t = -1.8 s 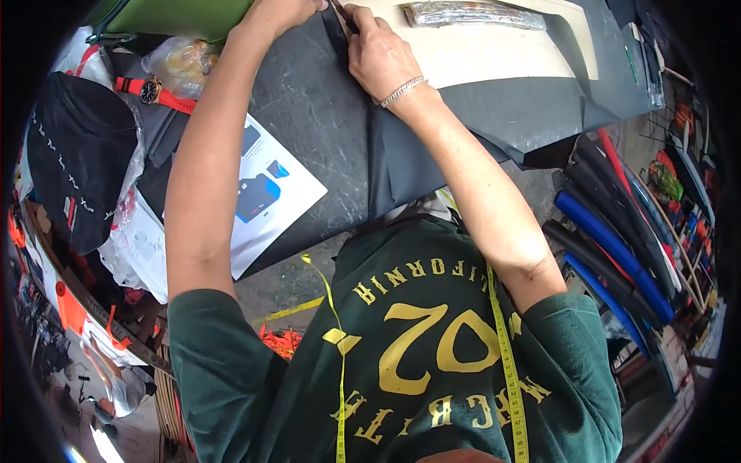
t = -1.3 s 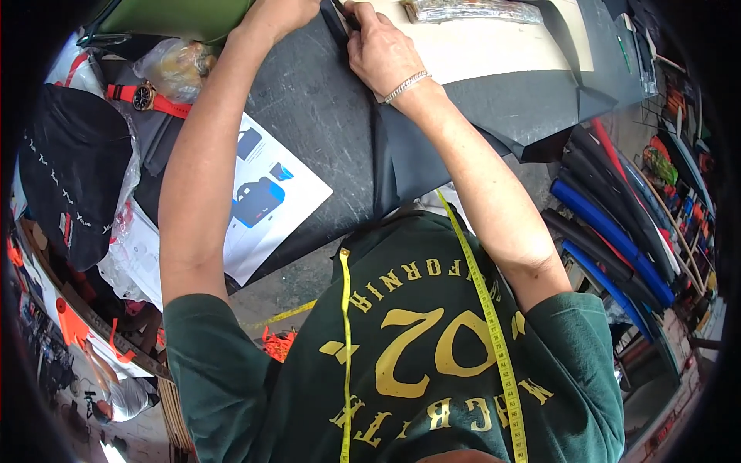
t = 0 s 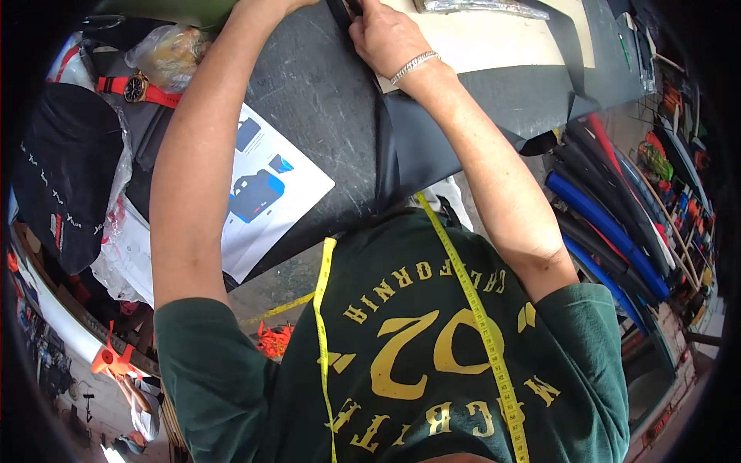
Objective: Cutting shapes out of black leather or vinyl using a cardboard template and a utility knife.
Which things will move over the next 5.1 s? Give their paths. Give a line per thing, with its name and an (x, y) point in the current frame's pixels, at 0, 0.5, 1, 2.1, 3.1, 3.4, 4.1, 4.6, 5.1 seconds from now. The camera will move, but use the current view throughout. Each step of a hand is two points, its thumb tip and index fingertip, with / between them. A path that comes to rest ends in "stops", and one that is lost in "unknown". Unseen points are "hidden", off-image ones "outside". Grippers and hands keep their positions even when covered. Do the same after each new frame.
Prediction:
black utility knife: (353, 7) (364, 36) (381, 82) (568, 240) (658, 251) (614, 166) (615, 87) (547, 61) (517, 60)
black leather offcut: (412, 139) (407, 159) (395, 167) (617, 217) (663, 162) hidden hidden hidden hidden
left hand: outside outside outside (593, 247)/(599, 250) (675, 113)/(689, 128) unknown
right hand: (363, 18)/outside (376, 59)/(373, 31) (397, 109)/(391, 78) (566, 260)/(565, 204) (655, 255)/(661, 224) (615, 164)/(605, 156) (616, 81)/(607, 79) (553, 68)/(551, 75) (526, 69)/(531, 68)

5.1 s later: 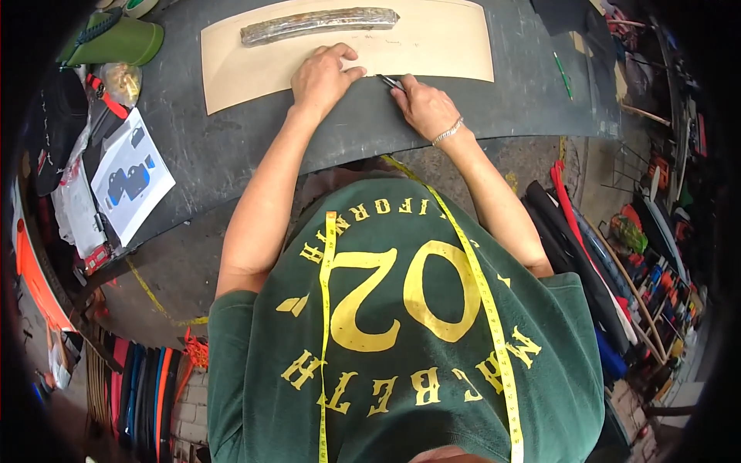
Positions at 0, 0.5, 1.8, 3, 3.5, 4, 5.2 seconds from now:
black utility knife: (391, 83) (386, 82) (379, 82) (372, 86) (363, 82) (366, 92) (325, 85)
left hand: (366, 71)/(354, 57) (367, 71)/(345, 57) (362, 71)/(346, 56) (338, 73)/(328, 49) (329, 72)/(326, 49) (353, 101)/(345, 101) (328, 93)/(314, 90)
right hand: (399, 92)/(411, 91) (395, 89)/(406, 87) (389, 90)/(400, 88) (378, 96)/(390, 90) (370, 90)/(383, 86) (366, 107)/(378, 96) (351, 68)/(367, 63)

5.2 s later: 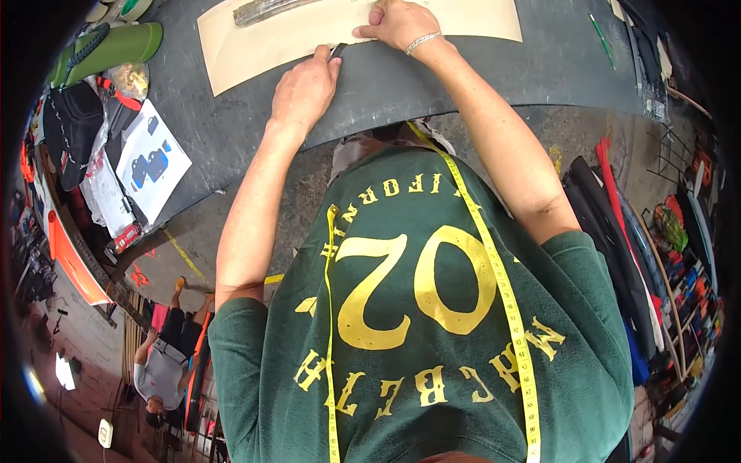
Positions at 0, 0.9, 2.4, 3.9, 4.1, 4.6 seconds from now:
black utility knife: (337, 52) (341, 53) (356, 48) (361, 54) (375, 49) (564, 12)
left hand: (341, 60)/(326, 58) (347, 61)/(332, 63) (364, 58)/(348, 59) (370, 59)/(357, 55) (375, 54)/(361, 52) outside
right hand: (365, 33)/(383, 26) (367, 37)/(379, 25) (385, 33)/(396, 25) (394, 34)/(395, 28) (412, 27)/(414, 29) (565, 20)/(564, 12)

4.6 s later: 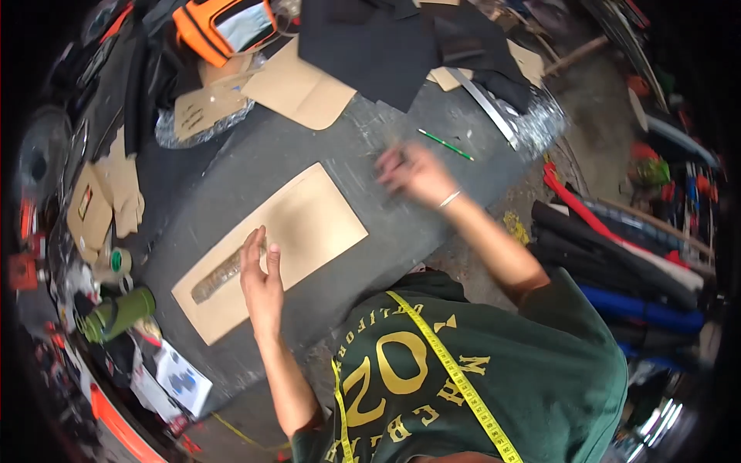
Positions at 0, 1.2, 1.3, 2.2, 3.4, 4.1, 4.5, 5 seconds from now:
black utility knife: (397, 162) (609, 222) (499, 173) (334, 192) (341, 182) (338, 187) (321, 176) (194, 261)
long metal ruler: (483, 105) (440, 122) (333, 143) (251, 240) (249, 240) (261, 239) (253, 237) (259, 227)
left hand: (281, 244)/(269, 226) (242, 284)/(200, 266) (240, 285)/(194, 275) (197, 281)/(190, 294) (208, 269)/(183, 289) (209, 276)/(180, 293) (212, 263)/(193, 274) (234, 247)/(193, 262)
right hand: (401, 171)/(397, 162) (601, 226)/(604, 199) (502, 181)/(490, 156) (343, 190)/(318, 180) (349, 182)/(324, 172) (350, 189)/(321, 176) (323, 180)/(308, 169) (201, 252)/(186, 257)

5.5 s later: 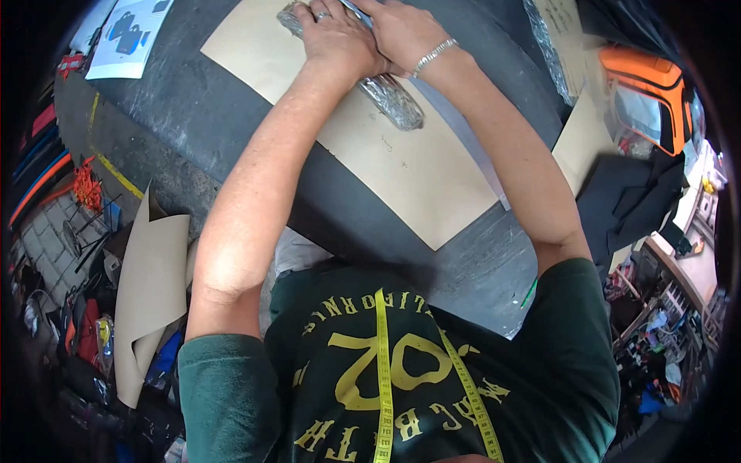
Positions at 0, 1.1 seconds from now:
black utility knife: (354, 9) (522, 214)
long metal ruler: (446, 113) (424, 89)
left hand: (386, 60)/(346, 5) (358, 53)/outside
right hand: (376, 27)/outside (527, 231)/(525, 204)

